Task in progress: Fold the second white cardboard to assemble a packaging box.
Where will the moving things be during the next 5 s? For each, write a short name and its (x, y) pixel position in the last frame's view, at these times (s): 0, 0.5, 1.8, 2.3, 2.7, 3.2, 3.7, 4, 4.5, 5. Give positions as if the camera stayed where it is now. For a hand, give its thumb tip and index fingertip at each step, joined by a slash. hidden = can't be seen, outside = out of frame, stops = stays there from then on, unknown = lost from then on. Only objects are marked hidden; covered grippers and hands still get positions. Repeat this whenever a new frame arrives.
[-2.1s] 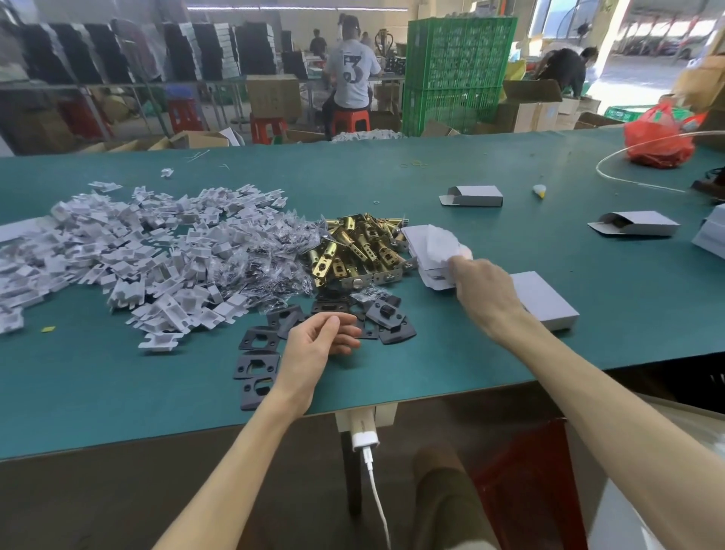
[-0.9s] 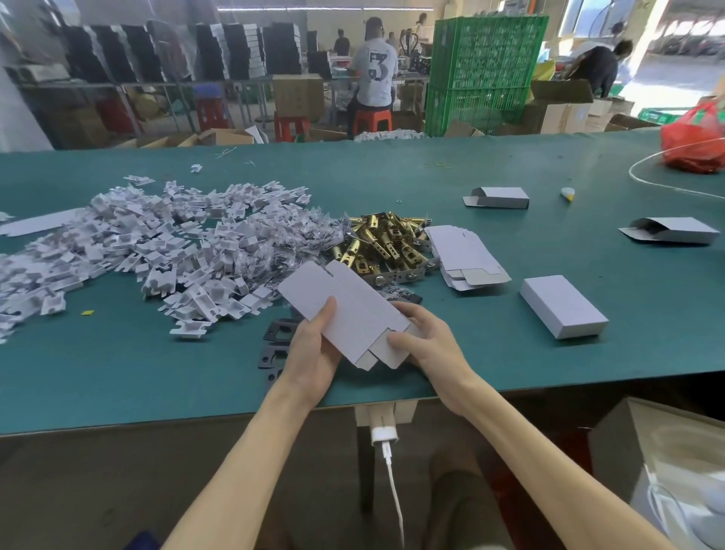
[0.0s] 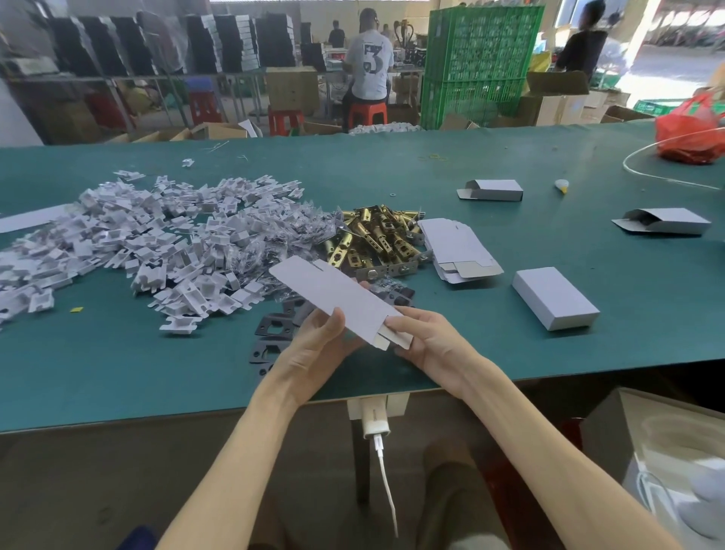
white cardboard box: (342, 302) (335, 303) (368, 320) (377, 336) (381, 342) (380, 345) (386, 351) (387, 346) (356, 305) (383, 304)
left hand: (355, 304)/(371, 292) (350, 298)/(365, 299) (347, 298)/(337, 280) (364, 311)/(362, 289) (366, 317)/(355, 284) (369, 319)/(364, 290) (374, 318)/(366, 302) (372, 316)/(368, 306) (328, 305)/(321, 284) (355, 321)/(346, 304)
right hand: (381, 318)/(371, 316) (370, 316)/(365, 317) (385, 302)/(385, 276) (387, 308)/(390, 288) (389, 308)/(388, 298) (389, 308)/(393, 284) (390, 310)/(389, 295) (392, 305)/(392, 289) (390, 311)/(389, 298) (414, 293)/(419, 279)

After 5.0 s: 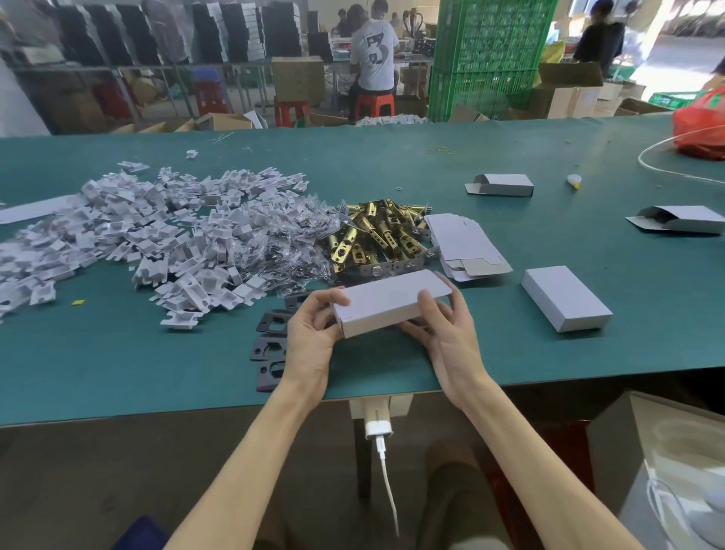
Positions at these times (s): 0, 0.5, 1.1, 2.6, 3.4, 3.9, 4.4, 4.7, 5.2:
white cardboard box: (387, 303) (383, 307) (392, 306) (390, 306) (390, 307) (391, 310) (396, 310) (398, 297) (355, 292)
left hand: (358, 319)/(349, 302) (332, 300)/(341, 289) (337, 296)/(352, 285) (344, 298)/(342, 273) (349, 299)/(358, 282) (347, 300)/(367, 302) (353, 302)/(378, 307) (369, 304)/(388, 306) (349, 298)/(356, 295)
right hand: (420, 292)/(425, 277) (400, 303)/(398, 310) (409, 301)/(411, 294) (402, 308)/(401, 299) (391, 309)/(396, 303) (373, 344)/(386, 299) (374, 337)/(387, 287) (390, 318)/(397, 289) (378, 325)/(383, 299)

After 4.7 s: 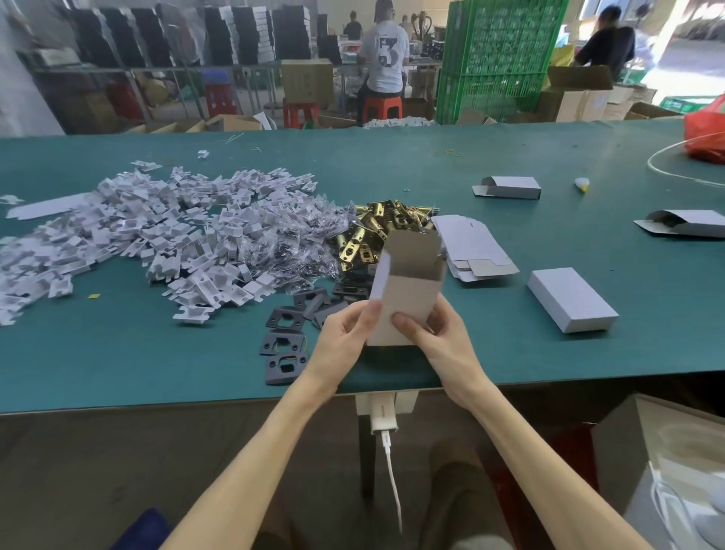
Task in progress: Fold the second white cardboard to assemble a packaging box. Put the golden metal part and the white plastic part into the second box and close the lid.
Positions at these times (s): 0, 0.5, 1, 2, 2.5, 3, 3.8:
white cardboard box: (404, 295) (363, 290) (324, 285) (331, 279) (377, 292) (379, 297) (379, 300)
golden metal latch: hidden hidden hidden (361, 222) (398, 208) (381, 226) hidden
left hand: (376, 301)/(395, 304) (356, 295)/(363, 293) (314, 286)/(333, 289) (330, 282)/(336, 288) (379, 312)/(367, 295) (379, 314)/(372, 295) (379, 314)/(372, 301)
right hand: (397, 315)/(403, 287) (384, 322)/(390, 297) (387, 319)/(384, 310) (369, 222)/(365, 223) (410, 191)/(395, 190) (398, 194)/(378, 187) (365, 261)/(356, 270)

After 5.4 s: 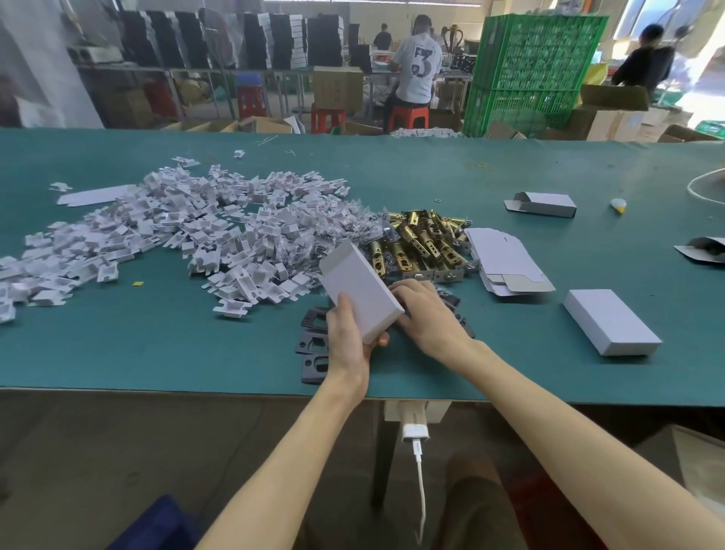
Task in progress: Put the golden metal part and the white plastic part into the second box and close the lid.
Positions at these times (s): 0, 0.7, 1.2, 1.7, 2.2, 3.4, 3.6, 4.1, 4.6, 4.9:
white cardboard box: (362, 295) hidden hidden (380, 287) (393, 295) (366, 292) (370, 292) (373, 291) (393, 294) (397, 300)
white plastic part: hidden hidden (278, 278) (348, 218) (394, 243) hidden hidden hidden hidden hidden
black strike plate: hidden hidden hidden hidden hidden hidden hidden (413, 286) (413, 228) (410, 235)
left hand: (344, 291)/(363, 294) (377, 301)/(374, 297) unknown
right hand: (390, 309)/(388, 296) (326, 254)/(319, 239) (295, 297)/(286, 284) (348, 205)/(348, 207) (400, 229)/(389, 229) (396, 309)/(397, 296) (402, 302)/(401, 299) (431, 268)/(427, 272) (427, 223)/(421, 212) (415, 233)/(417, 235)

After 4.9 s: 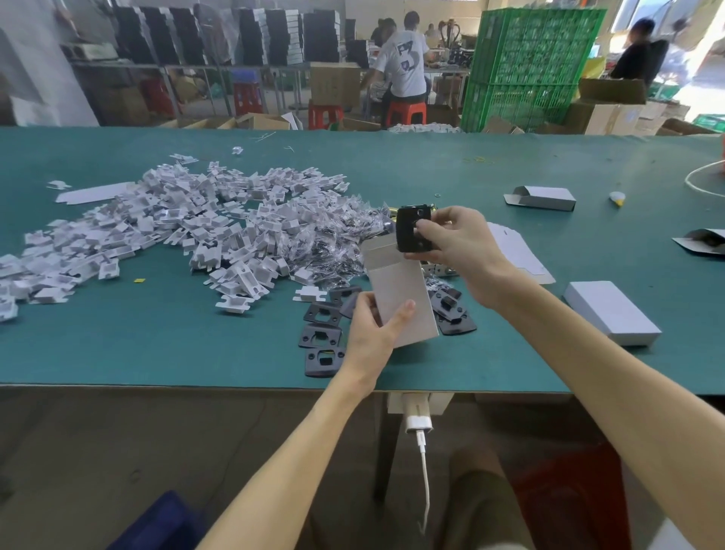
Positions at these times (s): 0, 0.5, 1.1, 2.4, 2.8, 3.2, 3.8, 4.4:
white cardboard box: (401, 295) (404, 296) (405, 299) (407, 302) (413, 303) (415, 281) (412, 283) (407, 297)
small clear bag of screws: hidden hidden hidden hidden hidden hidden (321, 252) (387, 227)
left hand: (412, 301)/(392, 294) (413, 303)/(395, 298) (415, 304)/(394, 299) (418, 303)/(397, 299) (424, 308)/(400, 303) (406, 320)/(399, 304) (398, 323)/(402, 312) (418, 304)/(395, 297)
right hand: (419, 227)/(421, 229) (409, 236)/(409, 234) (391, 236)/(403, 227) (397, 254)/(389, 266) (390, 248)/(416, 263) (322, 266)/(317, 262) (354, 262)/(339, 269) (395, 225)/(397, 215)

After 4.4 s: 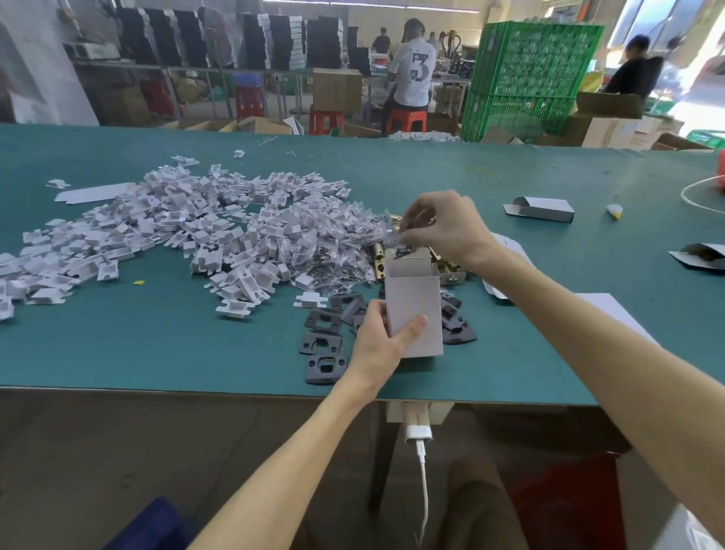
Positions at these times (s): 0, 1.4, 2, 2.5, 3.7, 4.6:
white cardboard box: (413, 308) (415, 312) (415, 311) (420, 334) (418, 349) (433, 338)
left hand: (425, 315)/(401, 307) (424, 317)/(402, 310) (426, 315)/(403, 309) (417, 315)/(397, 283) (406, 315)/(409, 289) (398, 303)/(399, 314)
right hand: (403, 237)/(406, 227) (420, 262)/(397, 266) (422, 280)/(419, 253) (434, 312)/(441, 290) (426, 317)/(441, 306) (438, 327)/(438, 309)

